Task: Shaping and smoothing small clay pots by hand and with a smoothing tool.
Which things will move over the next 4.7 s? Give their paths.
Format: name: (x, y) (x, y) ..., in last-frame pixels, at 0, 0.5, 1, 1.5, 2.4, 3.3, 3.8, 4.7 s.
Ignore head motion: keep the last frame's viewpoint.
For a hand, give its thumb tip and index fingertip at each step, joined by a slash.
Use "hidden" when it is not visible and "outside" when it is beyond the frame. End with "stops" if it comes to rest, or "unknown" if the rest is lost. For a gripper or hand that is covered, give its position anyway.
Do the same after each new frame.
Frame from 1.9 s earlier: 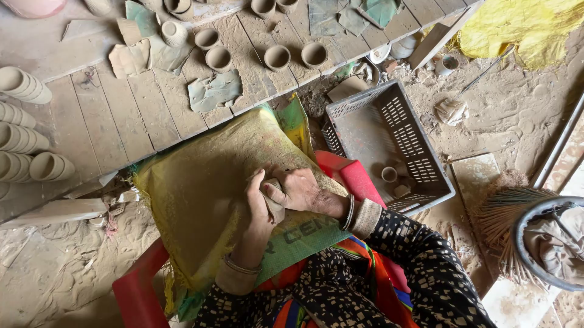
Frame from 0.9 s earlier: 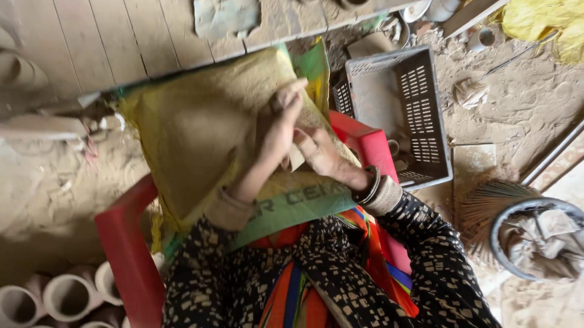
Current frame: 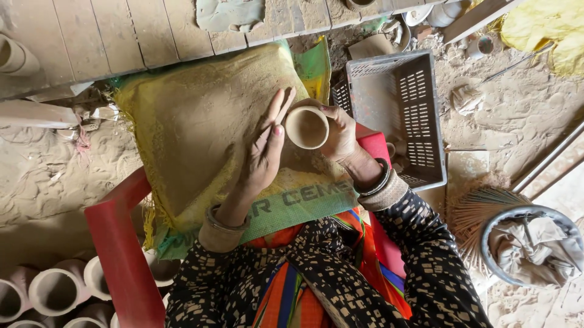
small clay cup: (307, 128) (313, 132) (319, 144) (304, 142) (273, 138) hidden hidden hidden
worn beige sandpaper piece: (274, 124) (277, 117) hidden hidden (273, 158) hidden hidden hidden
left hand: (279, 125)/(279, 89) (276, 127)/(281, 91) (319, 125)/(311, 82) (282, 98)/(270, 58) (246, 112)/(275, 109) (263, 171)/(258, 170) (287, 120)/(275, 125) (311, 126)/(311, 106)
right hand: (325, 107)/(298, 106) (325, 105)/(301, 113) (304, 134)/(297, 128) (306, 128)/(293, 127) (279, 156)/(264, 121) (300, 133)/(302, 131) (314, 134)/(311, 119) (288, 156)/(279, 145)

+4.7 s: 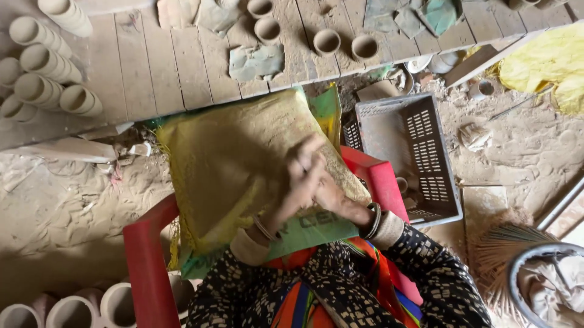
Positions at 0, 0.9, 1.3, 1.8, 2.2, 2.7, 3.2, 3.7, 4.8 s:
small clay cup: hidden (348, 132) (299, 161) (331, 161) (326, 155) (329, 163) (326, 160) (335, 162) (328, 169)
worn beige sandpaper piece: hidden (251, 145) (294, 182) (269, 161) (279, 157) (301, 162) (322, 167) (306, 142) (300, 157)
left hand: (321, 158)/(320, 141) (267, 132)/(274, 122) (257, 151)/(268, 134) (246, 152)/(257, 133) (281, 159)/(277, 136) (332, 182)/(333, 167) (332, 174)/(331, 157) (324, 172)/(333, 161) (314, 177)/(323, 163)
right hand: (301, 185)/(293, 176) (340, 137)/(351, 119) (300, 166)/(309, 146) (335, 133)/(311, 154) (336, 128)/(311, 143) (331, 150)/(321, 149) (333, 145)/(319, 142) (336, 144)/(323, 150) (332, 145)/(318, 153)

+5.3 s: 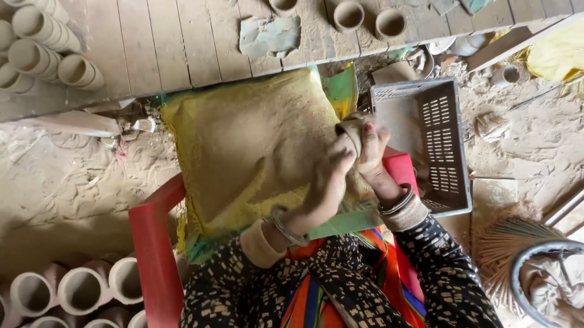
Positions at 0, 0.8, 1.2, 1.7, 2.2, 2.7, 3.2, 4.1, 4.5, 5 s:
small clay cup: (351, 137) (338, 161) (350, 144) (341, 148) (341, 156) (336, 145) (335, 152) (343, 152) (339, 153) (372, 138)
worn beige sandpaper piece: (348, 139) (309, 143) (337, 158) (333, 158) (333, 163) (327, 146) (314, 136) (333, 157) (331, 167) (290, 146)
left hand: (355, 163)/(357, 145) (325, 172)/(335, 158) (346, 166)/(353, 159) (336, 168)/(340, 155) (345, 173)/(350, 162) (336, 154)/(340, 142) (330, 165)/(334, 154) (346, 169)/(350, 162) (342, 177)/(350, 164) (280, 145)/(283, 133)
right hand: (362, 128)/(350, 120) (342, 139)/(325, 149) (364, 133)/(343, 127) (346, 132)/(335, 127) (340, 147)/(331, 140) (344, 130)/(333, 135) (346, 126)/(329, 139) (355, 138)/(334, 140) (355, 122)/(338, 135) (398, 118)/(349, 123)

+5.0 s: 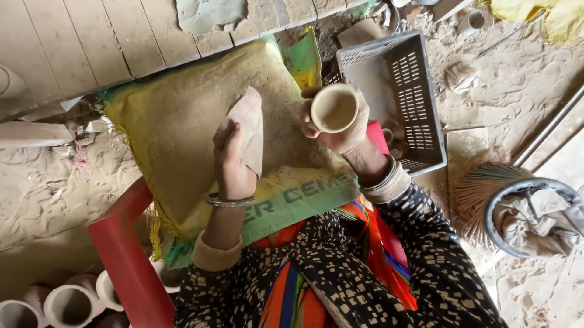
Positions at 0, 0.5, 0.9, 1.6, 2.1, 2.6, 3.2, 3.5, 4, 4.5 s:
small clay cup: (334, 108) (320, 95) (273, 136) (320, 113) (309, 123) (312, 134) (306, 133) (309, 133) (320, 120) (323, 119)
worn beige sandpaper piece: (249, 129) (230, 123) (271, 158) (247, 134) (260, 120) (258, 124) (253, 120) (251, 117) (247, 114) (254, 116)
left hand: (237, 130)/(238, 116) (222, 120)/(233, 95) (238, 128)/(248, 92) (226, 128)/(239, 102) (263, 141)/(257, 106) (312, 147)/(302, 112) (302, 132)/(294, 96) (293, 127)/(285, 101) (249, 131)/(240, 94) (256, 138)/(250, 100)
right hand: (359, 84)/(307, 95) (331, 108)/(334, 86) (286, 141)/(292, 105) (332, 87)/(295, 102) (317, 94)/(291, 102) (309, 113)/(298, 107) (304, 121)/(309, 105) (302, 128)/(298, 115) (325, 96)/(300, 116) (332, 89)/(303, 107)

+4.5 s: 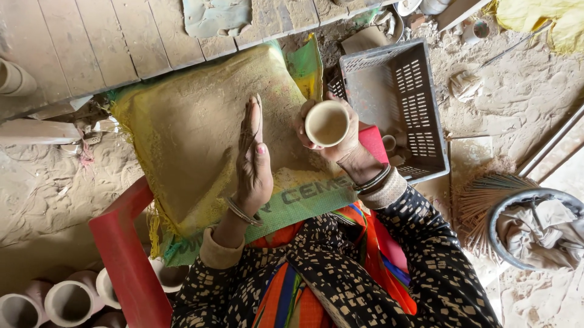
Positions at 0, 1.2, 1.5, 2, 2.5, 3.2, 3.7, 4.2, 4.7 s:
small clay cup: (327, 124) (323, 123) (316, 134) (317, 138) (318, 142) (314, 140) (322, 142) (316, 143) (310, 145)
left hand: (261, 140)/(255, 103) (255, 158)/(256, 113) (261, 154)/(262, 110) (337, 135)/(330, 93) (303, 115)/(295, 76) (286, 125)/(281, 79) (314, 118)/(302, 78) (347, 155)/(346, 114) (297, 105)/(290, 65)
right hand: (336, 95)/(307, 112) (328, 96)/(304, 126) (322, 101)/(298, 122) (305, 141)/(304, 121) (315, 130)/(305, 125) (321, 114)/(302, 121) (312, 134)/(311, 123) (306, 131)/(310, 125) (326, 119)/(306, 127)

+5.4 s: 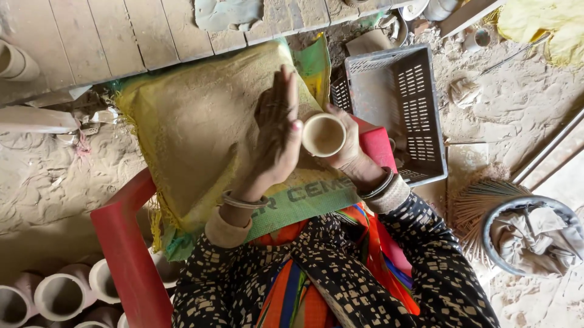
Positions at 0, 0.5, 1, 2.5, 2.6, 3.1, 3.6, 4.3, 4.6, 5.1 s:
small clay cup: (324, 135) (323, 146) hidden (323, 135) (322, 136) (317, 142) (314, 147) (312, 149) (325, 131) (333, 126)
worn beige sandpaper piece: hidden hidden (300, 124) (288, 109) (290, 109) hidden hidden hidden (259, 120) (273, 125)
left hand: (292, 123)/(286, 74) (334, 114)/(331, 76) (351, 147)/(350, 106) (282, 127)/(283, 82) (286, 131)/(285, 85) (339, 148)/(335, 107) (326, 124)/(319, 89) (315, 117)/(318, 77) (247, 110)/(258, 72) (259, 126)/(270, 82)
right hand: (333, 106)/(309, 119) (336, 123)/(316, 114) (347, 135)/(339, 112) (334, 107)/(302, 124) (330, 107)/(304, 121) (315, 137)/(302, 116) (308, 139)/(307, 121) (314, 134)/(312, 130) (333, 115)/(312, 118) (341, 105)/(313, 126)

